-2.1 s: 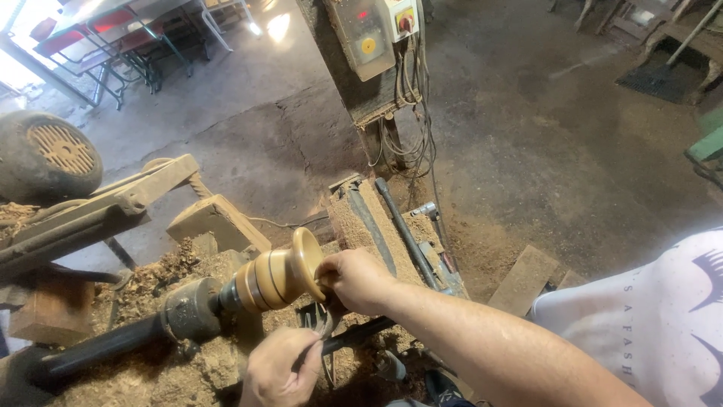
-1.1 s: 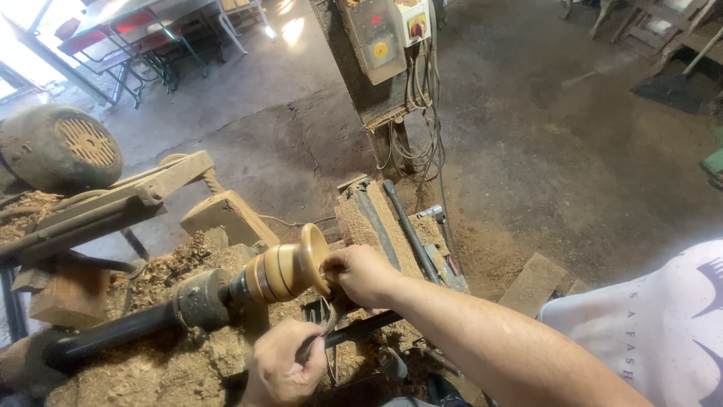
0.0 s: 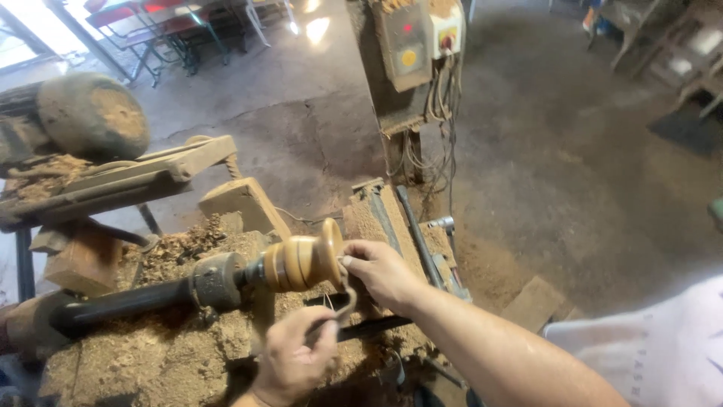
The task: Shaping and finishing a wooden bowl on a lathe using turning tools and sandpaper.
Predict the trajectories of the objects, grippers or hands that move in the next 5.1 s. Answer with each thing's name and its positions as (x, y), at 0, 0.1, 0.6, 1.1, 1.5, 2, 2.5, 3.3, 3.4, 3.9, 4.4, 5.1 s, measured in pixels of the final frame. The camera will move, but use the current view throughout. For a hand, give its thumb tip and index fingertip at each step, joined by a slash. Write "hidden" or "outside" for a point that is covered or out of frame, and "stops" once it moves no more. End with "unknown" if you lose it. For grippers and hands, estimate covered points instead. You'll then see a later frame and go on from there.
brown cloth sanding strip: (349, 297) (355, 291) (369, 287) (411, 239) (345, 257) (343, 254) (343, 245) (348, 266) (347, 268) (346, 269) stops
left hand: (335, 325)/(340, 318) (348, 325)/(352, 313) (368, 308)/(367, 296) (373, 323)/(384, 302) (362, 310)/(388, 295) (359, 308)/(389, 293) (364, 313)/(388, 299) (363, 310)/(389, 294) (365, 312)/(390, 293) (416, 337)/(404, 275) (403, 322)/(407, 264) (406, 326)/(412, 272)
right hand: (343, 258)/(338, 272) (343, 253)/(334, 265) (355, 266)/(351, 269) (415, 151)/(417, 148) (349, 261)/(342, 251) (355, 257)/(345, 251) (347, 254)/(342, 239) (357, 273)/(341, 259) (356, 277)/(341, 259) (354, 283)/(338, 270) (356, 290)/(337, 264) (353, 274)/(336, 254)

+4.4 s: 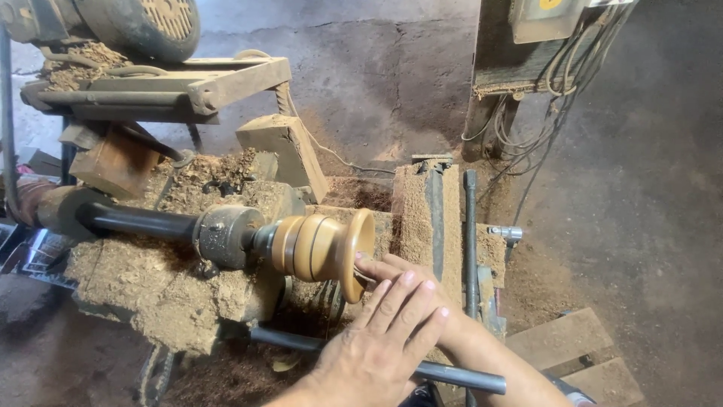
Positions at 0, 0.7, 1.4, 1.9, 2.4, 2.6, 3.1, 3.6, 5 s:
brown cloth sanding strip: (365, 276) (365, 276) (361, 276) (361, 281) (363, 292) (363, 290) (363, 279) (362, 272) hidden
left hand: (414, 367)/(444, 310) (415, 377)/(446, 322) (424, 375)/(442, 332) (410, 369)/(440, 327) (404, 369)/(433, 336) (402, 373)/(433, 327) (407, 379)/(431, 327) (407, 382)/(438, 322) (386, 404)/(401, 385)
right hand: (373, 301)/(361, 263) (376, 281)/(363, 251) (408, 255)/(402, 237) (417, 265)/(410, 249) (364, 284)/(357, 260) (362, 288)/(354, 266) (363, 272)/(361, 284) (369, 296)/(355, 261) (393, 301)/(372, 279)

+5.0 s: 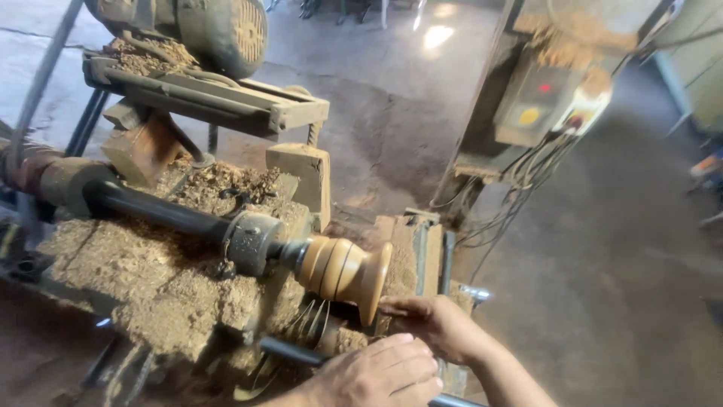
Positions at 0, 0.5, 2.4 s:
left hand: (429, 401)/(438, 387) (337, 389)/(357, 363) (302, 373)/(297, 363)
right hand: (401, 327)/(383, 304) (367, 309)/(359, 303) (371, 330)/(355, 309)

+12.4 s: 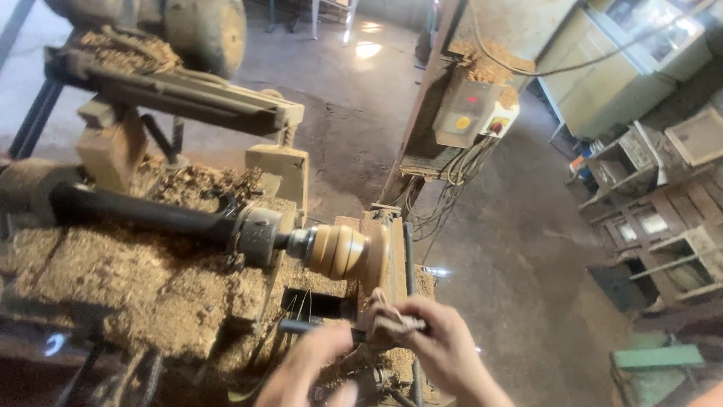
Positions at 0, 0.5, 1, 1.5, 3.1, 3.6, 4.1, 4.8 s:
brown cloth sanding strip: (386, 320) (364, 313) (369, 295) (371, 300) hidden hidden (360, 296) (356, 283)
left hand: (347, 392)/(359, 328) (358, 302)/(363, 308) (367, 300)/(366, 317) (375, 302)/(374, 317) unknown
right hand: (387, 328)/(382, 323) (368, 330)/(374, 340) (371, 340)/(375, 338) (371, 351)/(372, 333) unknown

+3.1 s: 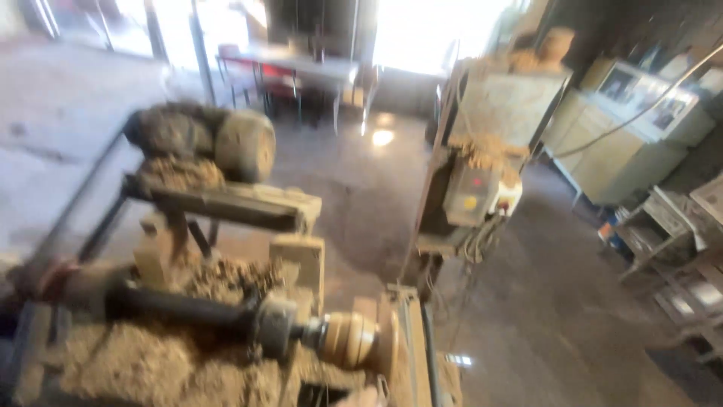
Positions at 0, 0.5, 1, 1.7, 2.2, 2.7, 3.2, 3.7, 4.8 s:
brown cloth sanding strip: hidden hidden (369, 394) (363, 379) (357, 372) (338, 371) (336, 375) (328, 377) (329, 377)

